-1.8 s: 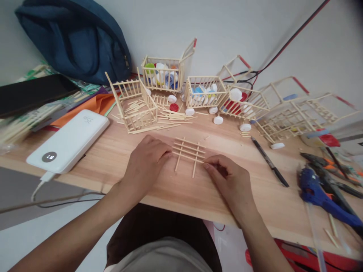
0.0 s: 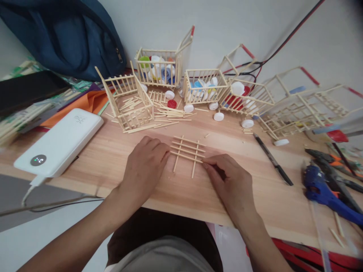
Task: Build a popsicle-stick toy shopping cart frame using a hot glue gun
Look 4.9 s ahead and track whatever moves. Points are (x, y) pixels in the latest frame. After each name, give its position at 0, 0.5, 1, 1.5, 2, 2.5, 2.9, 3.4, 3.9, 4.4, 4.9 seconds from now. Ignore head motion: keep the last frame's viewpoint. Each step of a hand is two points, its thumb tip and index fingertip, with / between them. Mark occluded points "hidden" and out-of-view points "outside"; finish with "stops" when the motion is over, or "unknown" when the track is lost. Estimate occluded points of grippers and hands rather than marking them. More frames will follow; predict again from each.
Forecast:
left hand: (169, 151)/(168, 155) (169, 151)/(168, 155) (167, 152)/(174, 149) (179, 161)/(180, 158) (176, 161)/(180, 156) (176, 162)/(188, 151) (184, 174)/(192, 155) (185, 171)/(194, 155) (183, 171)/(191, 157) (182, 169)/(191, 157) (180, 168)/(189, 154)
right hand: (207, 163)/(204, 164) (207, 163)/(204, 164) (209, 163)/(207, 160) (205, 170)/(197, 159) (202, 170)/(195, 159) (210, 170)/(209, 146) (189, 183)/(190, 152) (188, 184)/(190, 151) stops

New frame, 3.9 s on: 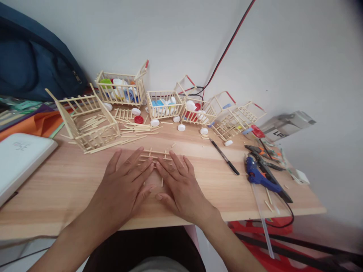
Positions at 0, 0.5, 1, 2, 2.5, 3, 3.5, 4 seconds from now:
left hand: (151, 183)/(159, 168) (149, 181)/(159, 168) (147, 180)/(156, 166) (147, 180)/(154, 167) (147, 179)/(154, 167) (146, 179)/(153, 167) (135, 174)/(145, 159) (144, 183)/(152, 168)

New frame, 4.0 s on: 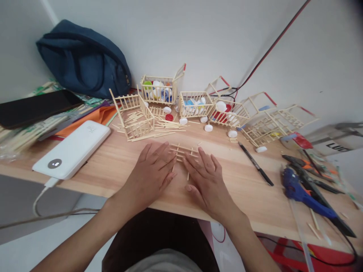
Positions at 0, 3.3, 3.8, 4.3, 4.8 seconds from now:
blue hot glue gun: (298, 190) (298, 190) (294, 187) (290, 185) (314, 185)
thin wooden stick: hidden (140, 150) (138, 142) (138, 147) (141, 146)
left hand: (174, 171)/(181, 160) (128, 150)/(131, 148) (130, 150)/(135, 145) (131, 151)/(131, 152) (134, 149)/(131, 152)

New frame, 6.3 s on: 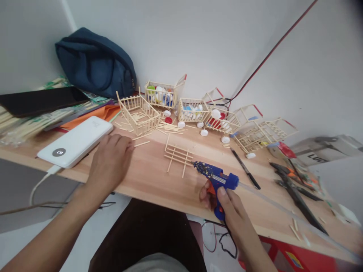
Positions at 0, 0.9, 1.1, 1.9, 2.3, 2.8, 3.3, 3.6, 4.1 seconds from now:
blue hot glue gun: (217, 178) (198, 173) (201, 172) (199, 173) (199, 173) (199, 172) stops
left hand: (134, 146)/(133, 147) (162, 181)/(168, 175) (162, 181)/(168, 175) (162, 180)/(169, 174) (162, 181)/(168, 175) (162, 177)/(167, 174) (160, 178)/(156, 184) (157, 174)/(153, 184) (156, 172)/(151, 183)
right hand: (215, 187)/(204, 194) (194, 180)/(193, 195) (196, 178)/(196, 195) (195, 180)/(195, 197) (196, 180)/(195, 197) (197, 179)/(195, 196) (197, 178)/(194, 196) (198, 177)/(194, 191) (200, 176)/(195, 189)

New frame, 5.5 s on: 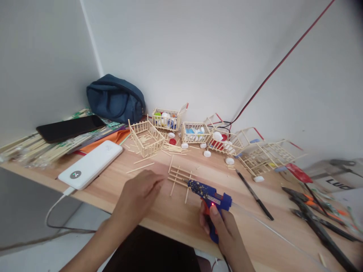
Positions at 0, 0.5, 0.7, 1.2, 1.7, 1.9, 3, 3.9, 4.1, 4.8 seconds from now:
blue hot glue gun: (211, 196) (210, 196) (210, 196) (203, 194) (205, 196) (205, 197) (201, 198) stops
right hand: (209, 205)/(201, 216) (209, 204)/(201, 214) (208, 203)/(201, 218) (201, 203)/(197, 221) (203, 205)/(199, 220) (204, 206)/(199, 221) (199, 204)/(199, 224) (198, 204)/(202, 226) stops

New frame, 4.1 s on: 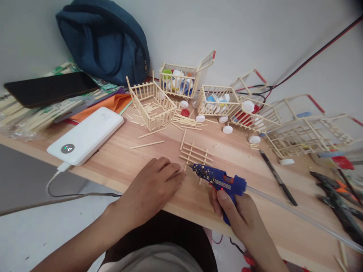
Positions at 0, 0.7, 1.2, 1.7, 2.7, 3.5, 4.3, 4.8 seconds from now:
blue hot glue gun: (221, 181) (222, 181) (221, 181) (240, 185) (241, 192) (241, 193) (251, 197) (300, 228)
right hand: (218, 190)/(220, 211) (218, 189)/(221, 212) (218, 191)/(221, 212) (239, 196)/(231, 216) (237, 204)/(238, 228) (238, 203)/(241, 228) (252, 212)/(243, 230) (262, 226)/(259, 213)

